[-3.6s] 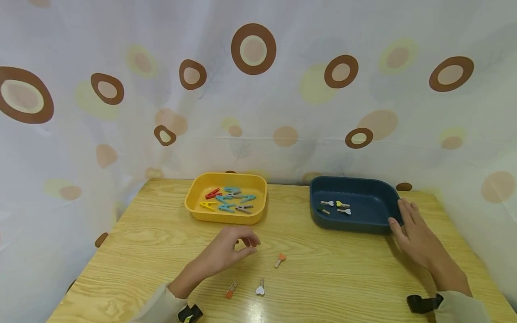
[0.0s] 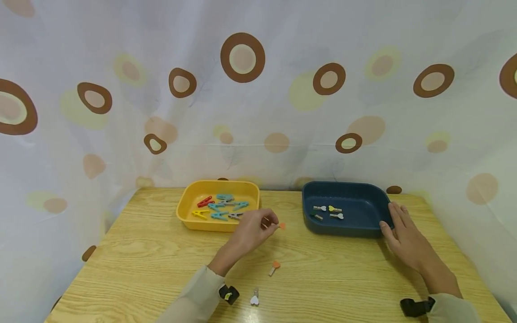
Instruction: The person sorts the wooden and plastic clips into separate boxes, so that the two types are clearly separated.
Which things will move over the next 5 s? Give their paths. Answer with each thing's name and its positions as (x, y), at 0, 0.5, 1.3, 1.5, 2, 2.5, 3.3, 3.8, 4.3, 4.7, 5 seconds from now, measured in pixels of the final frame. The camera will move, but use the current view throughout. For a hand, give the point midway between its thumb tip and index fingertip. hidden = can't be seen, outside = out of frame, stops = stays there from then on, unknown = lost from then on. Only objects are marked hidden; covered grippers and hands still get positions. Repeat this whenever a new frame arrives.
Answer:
wooden clip with orange heart: (279, 225) (299, 214) (334, 201) (347, 205) (355, 211) (358, 215) (356, 220) stops
left hand: (284, 223) (302, 212) (337, 201) (347, 203) (356, 209) (359, 213) (347, 207) (331, 217) (310, 234) (292, 242) (282, 249)

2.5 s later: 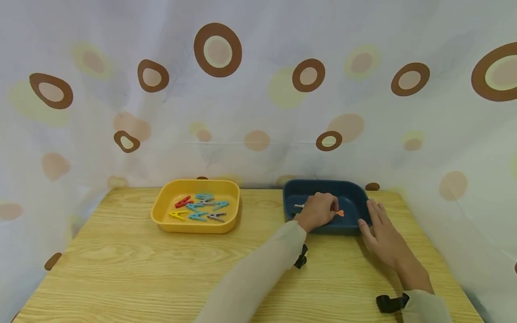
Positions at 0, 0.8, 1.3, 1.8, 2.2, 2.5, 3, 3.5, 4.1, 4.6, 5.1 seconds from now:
wooden clip with orange heart: (253, 270) (253, 270) (253, 270) (253, 270) (253, 270) (253, 270) (254, 268) (255, 270) (254, 266) (258, 250) (276, 225)
left hand: (340, 211) (327, 206) (311, 216) (290, 234) (271, 243) (262, 250) (259, 266) (260, 268) (259, 262) (261, 247) (279, 224)

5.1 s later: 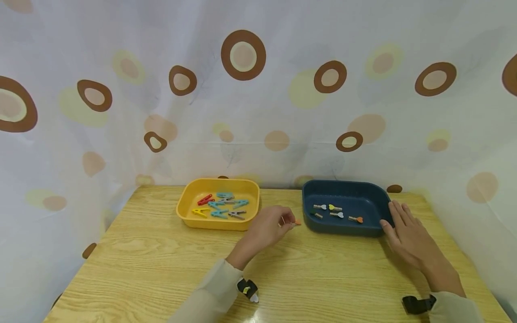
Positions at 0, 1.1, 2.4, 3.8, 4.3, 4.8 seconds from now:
wooden clip with orange heart: (296, 223) (344, 205) (362, 206) (357, 213) stops
left hand: (299, 223) (344, 203) (362, 205) (347, 206) (329, 217) (304, 232)

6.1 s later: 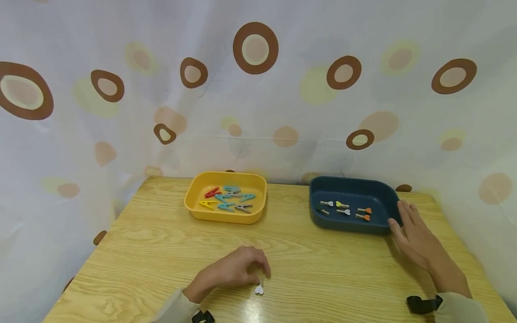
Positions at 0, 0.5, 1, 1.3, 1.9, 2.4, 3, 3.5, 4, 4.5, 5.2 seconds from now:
wooden clip with white heart: (259, 288) (267, 285) (270, 271) (272, 263) (292, 238) (306, 219) (324, 198) (351, 196) (359, 196) (361, 199) (358, 204)
left hand: (270, 276) (269, 274) (271, 264) (273, 257) (292, 235) (304, 216) (322, 197) (347, 194) (356, 194) stops

